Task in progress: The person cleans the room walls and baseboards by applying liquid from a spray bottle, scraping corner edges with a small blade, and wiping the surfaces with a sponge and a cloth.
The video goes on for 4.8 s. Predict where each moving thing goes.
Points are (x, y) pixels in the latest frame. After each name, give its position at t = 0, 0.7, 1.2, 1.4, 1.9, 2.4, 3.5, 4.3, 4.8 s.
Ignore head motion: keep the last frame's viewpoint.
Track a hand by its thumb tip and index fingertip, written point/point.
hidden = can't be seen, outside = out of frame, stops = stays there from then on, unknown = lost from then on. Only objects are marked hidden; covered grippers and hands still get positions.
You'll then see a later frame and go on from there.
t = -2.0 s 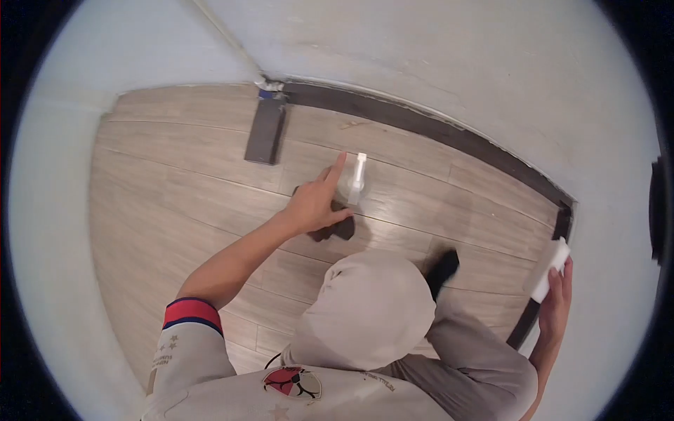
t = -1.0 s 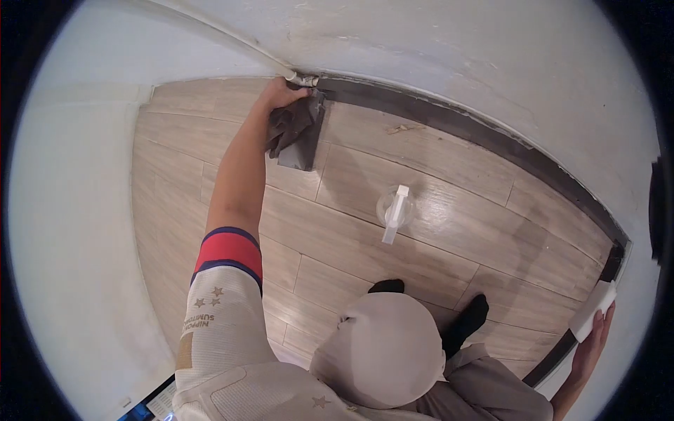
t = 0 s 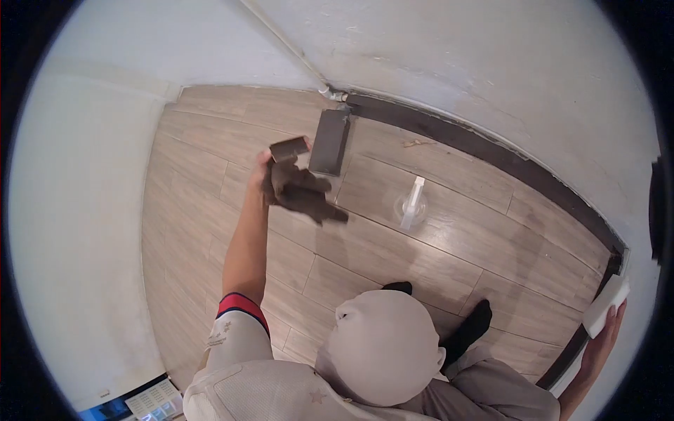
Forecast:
white sponge: (606, 304) (609, 300) (610, 294) (610, 291) (612, 292) (610, 294) (612, 278) (619, 286) (619, 286)
brown cloth: (303, 195) (330, 207) (290, 251) (296, 252) (326, 204) (329, 201) (359, 191) (355, 199) (339, 229)
small blue scraper blade: (289, 148) (403, 168) stops
dark gray rectangular pipe cover: (330, 142) (329, 143) (267, 201) (272, 208) (327, 139) (331, 134) (323, 133) (320, 137) (331, 138)
left hand: (273, 149)/(305, 142) (337, 174)/(305, 160) (282, 235)/(280, 212) (288, 242)/(286, 220) (329, 173)/(302, 154) (336, 160)/(318, 139) (328, 164)/(314, 156) (327, 168)/(311, 159) (377, 188)/(373, 173)
right hand: (617, 309)/(621, 296) (620, 309)/(627, 290) (620, 303)/(626, 284) (621, 298)/(627, 278) (623, 300)/(628, 280) (622, 300)/(627, 283) (626, 281)/(629, 262) (631, 294)/(635, 269) (632, 296)/(636, 269)

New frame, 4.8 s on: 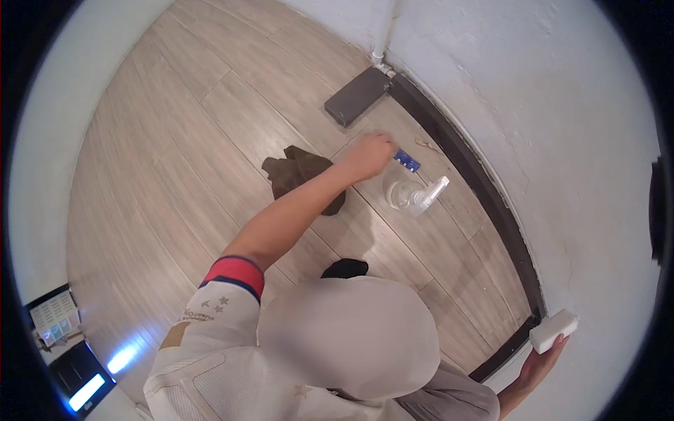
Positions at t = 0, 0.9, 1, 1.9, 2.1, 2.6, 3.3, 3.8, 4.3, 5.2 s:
small blue scraper blade: (406, 160) (384, 68) (382, 65) (392, 70) (396, 62) (392, 62) (385, 61) (377, 85) (398, 133) (378, 66)
left hand: (385, 167)/(387, 152) (382, 66)/(384, 63) (384, 58)/(385, 58) (392, 64)/(392, 62) (400, 62)/(398, 56) (404, 64)/(398, 68) (383, 54)/(382, 52) (377, 84)/(373, 75) (391, 138)/(401, 120) (376, 66)/(377, 68)

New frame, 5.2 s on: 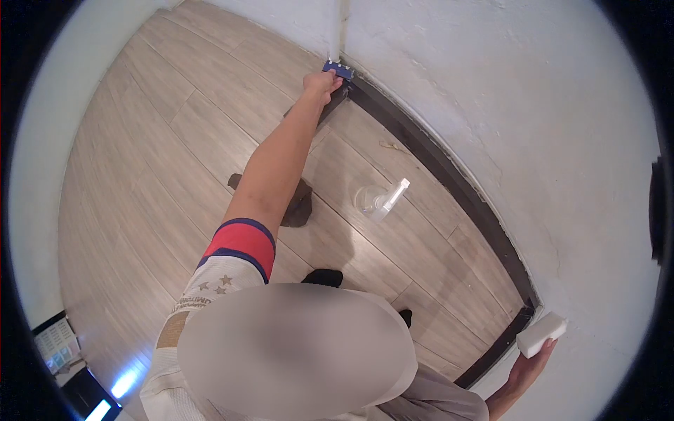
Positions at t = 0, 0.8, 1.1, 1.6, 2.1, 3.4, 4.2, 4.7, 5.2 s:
small blue scraper blade: (338, 71) (341, 71) (340, 72) (342, 75) (340, 75) (340, 72) (318, 94) (337, 98) (348, 84)
left hand: (333, 71)/(334, 73) (349, 69)/(337, 74) (347, 68)/(334, 71) (330, 69)/(328, 70) (331, 71)/(329, 70) (341, 78)/(344, 79) (314, 96)/(312, 90) (329, 99)/(328, 97) (346, 75)/(343, 79)

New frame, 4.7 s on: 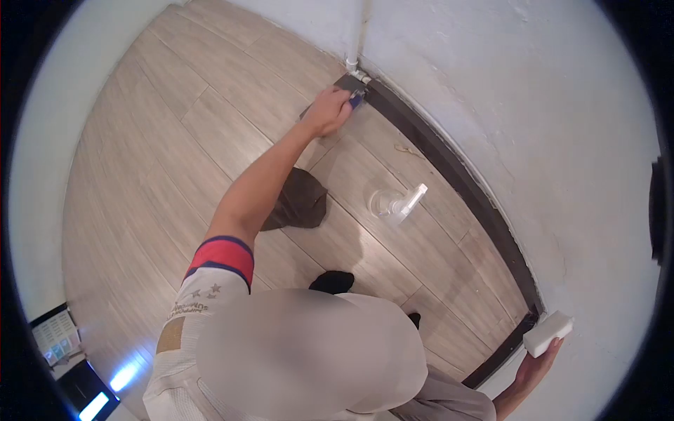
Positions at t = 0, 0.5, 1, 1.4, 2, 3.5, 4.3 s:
small blue scraper blade: (355, 100) (364, 87) (369, 88) (346, 67) (353, 82) (357, 77) (361, 84)
left hand: (346, 101)/(345, 99) (363, 77)/(360, 81) (368, 80)/(364, 83) (344, 70)/(344, 75) (353, 83)/(353, 86) (348, 68)/(352, 65) (360, 76)/(346, 64)

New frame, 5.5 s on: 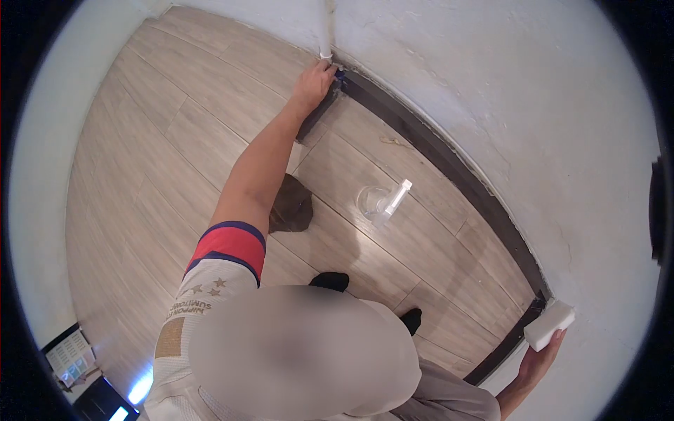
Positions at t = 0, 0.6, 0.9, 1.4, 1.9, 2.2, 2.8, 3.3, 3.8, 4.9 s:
white sponge: (549, 325) (550, 326) (549, 326) (549, 325) (549, 324) (549, 326) (548, 324) (548, 320) (550, 325) (474, 294)
dark gray rectangular pipe cover: (318, 114) (318, 114) (318, 114) (318, 114) (318, 114) (318, 114) (318, 114) (318, 114) (319, 102) (297, 108)
left hand: (334, 75)/(334, 68) (339, 72)/(342, 71) (340, 73)/(343, 69) (340, 80)/(342, 69) (342, 78)/(347, 67) (338, 79)/(346, 66) (335, 77)/(343, 64) (335, 72)/(337, 64) (313, 101)/(307, 93) (346, 90)/(341, 64)
right hand: (562, 332)/(565, 316) (563, 334)/(566, 317) (562, 335)/(565, 318) (562, 333)/(565, 317) (561, 333)/(564, 318) (561, 333)/(564, 318) (561, 333)/(563, 317) (561, 329)/(561, 314) (562, 334)/(564, 318) (471, 292)/(487, 276)

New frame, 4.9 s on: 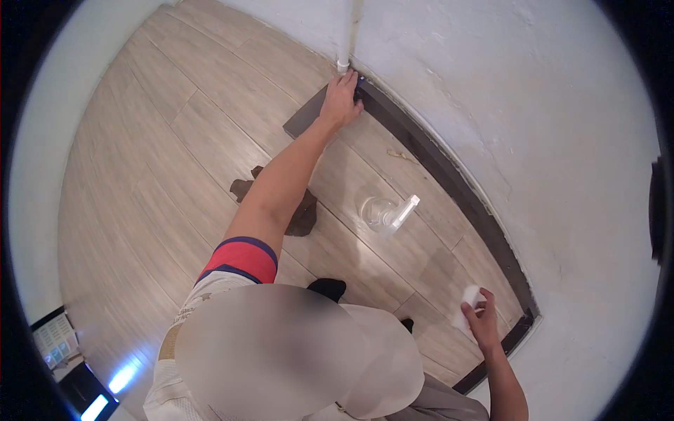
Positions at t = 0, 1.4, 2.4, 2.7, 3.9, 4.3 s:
white sponge: (468, 307) (436, 266) stops
small blue scraper blade: (359, 83) (343, 74) (349, 76) stops
left hand: (360, 100)/(358, 74) (302, 145)/(287, 121) (305, 144)/(283, 116) (306, 145)/(282, 118) (307, 142)/(283, 114) (309, 141)/(288, 113)
right hand: (465, 306)/(481, 291) (349, 79)/(359, 84) (354, 81)/(359, 79) (357, 82)/(358, 78) (355, 83)/(354, 73) (356, 82)/(349, 71)

